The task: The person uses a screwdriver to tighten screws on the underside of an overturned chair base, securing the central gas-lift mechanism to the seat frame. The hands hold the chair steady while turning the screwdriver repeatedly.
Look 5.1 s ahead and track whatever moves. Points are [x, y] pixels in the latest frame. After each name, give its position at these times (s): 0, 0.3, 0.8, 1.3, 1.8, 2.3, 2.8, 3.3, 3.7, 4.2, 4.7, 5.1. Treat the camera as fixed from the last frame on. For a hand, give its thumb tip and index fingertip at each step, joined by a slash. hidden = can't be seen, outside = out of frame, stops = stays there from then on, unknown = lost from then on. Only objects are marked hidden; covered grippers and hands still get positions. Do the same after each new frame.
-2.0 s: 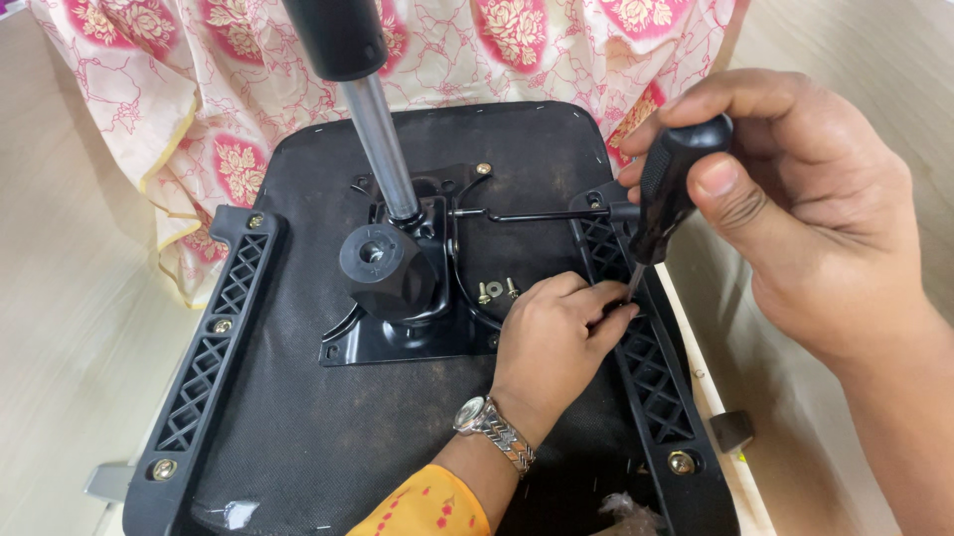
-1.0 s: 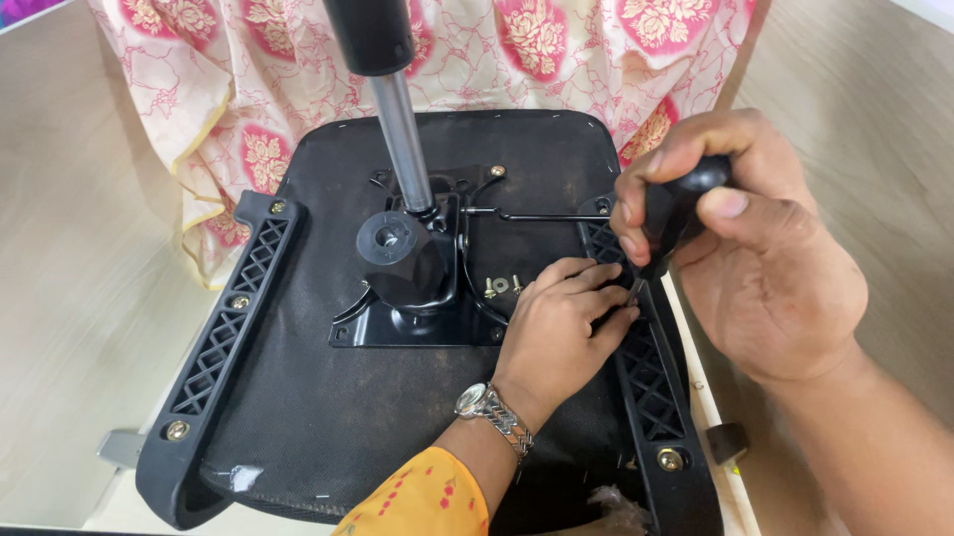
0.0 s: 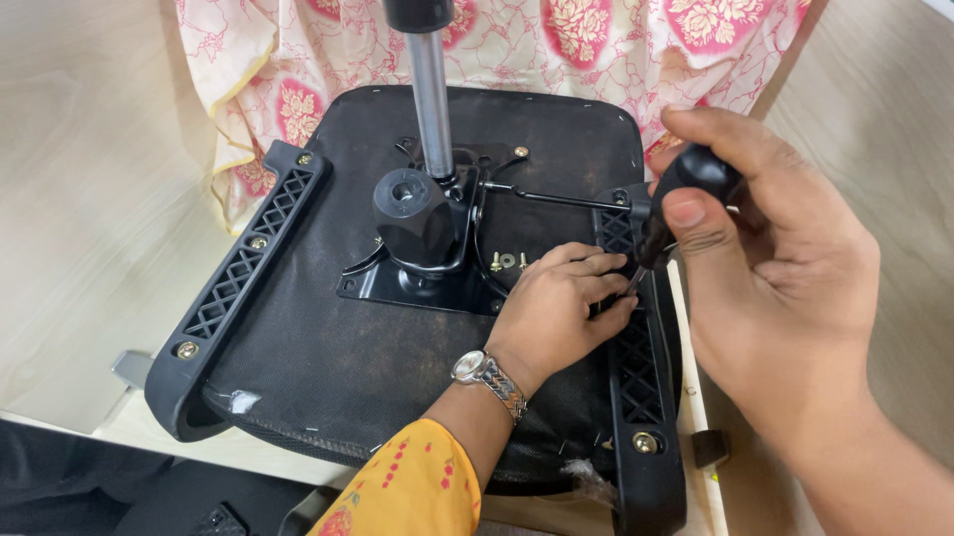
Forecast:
black-handled screwdriver: [671, 213] [675, 191] [659, 173] [660, 185] [673, 185] [687, 172] [671, 170] [668, 173] [711, 216] [678, 195] [673, 187] [667, 219]
right hand: [664, 201]/[682, 125] [689, 168]/[701, 92] [679, 150]/[672, 65] [706, 149]/[666, 119] [718, 150]/[690, 137] [757, 114]/[738, 98] [736, 116]/[700, 99] [758, 103]/[702, 127] [827, 129]/[776, 212] [731, 151]/[724, 139] [746, 117]/[720, 118] [729, 177]/[674, 188]

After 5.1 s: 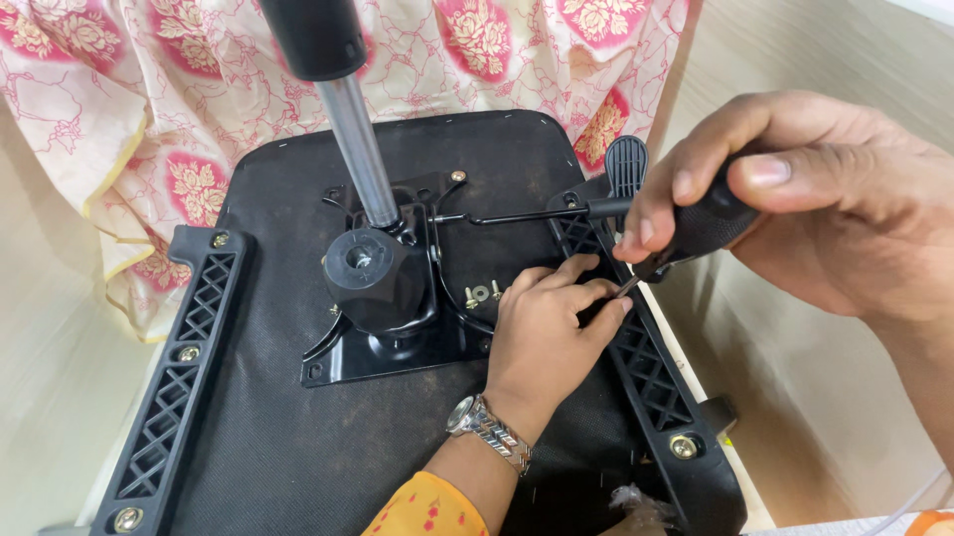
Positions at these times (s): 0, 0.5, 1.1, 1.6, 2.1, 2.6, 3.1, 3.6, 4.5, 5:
black-handled screwdriver: [698, 223] [695, 187] [700, 221] [675, 198] [671, 200] [672, 205] [658, 191] [669, 192] [666, 186] [655, 180]
right hand: [762, 167]/[694, 189] [775, 112]/[702, 122] [757, 170]/[691, 154] [754, 148]/[702, 157] [684, 207]/[681, 154] [689, 248]/[697, 196] [696, 182]/[672, 131] [669, 201]/[681, 144] [666, 213]/[666, 131] [686, 167]/[664, 102]

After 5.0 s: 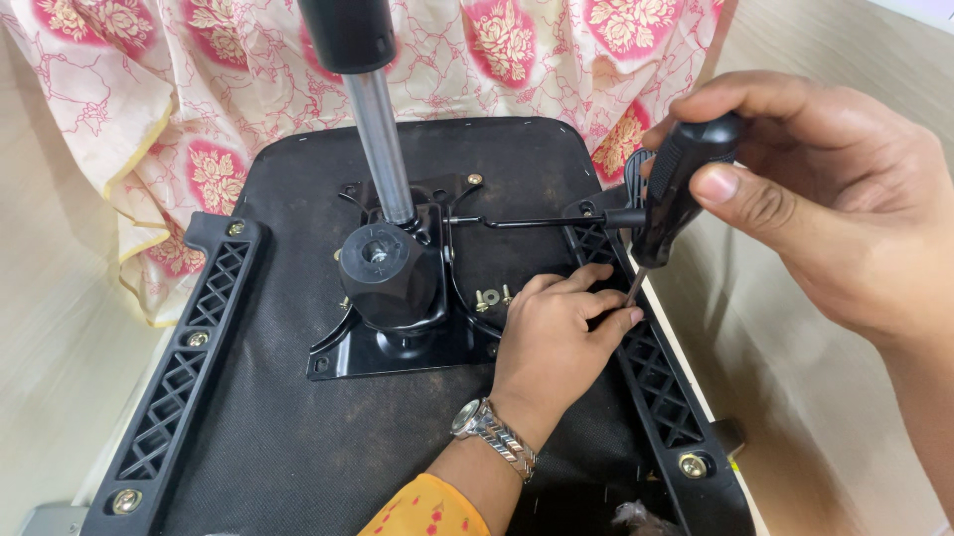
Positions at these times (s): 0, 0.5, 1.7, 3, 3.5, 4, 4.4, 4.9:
black-handled screwdriver: [674, 194] [681, 210] [712, 232] [693, 189] [691, 228] [691, 220] [707, 200] [685, 218]
right hand: [706, 182]/[687, 116] [701, 197]/[695, 154] [761, 233]/[766, 217] [774, 150]/[708, 105] [710, 222]/[710, 186] [735, 202]/[700, 163] [772, 159]/[733, 141] [756, 189]/[694, 165]

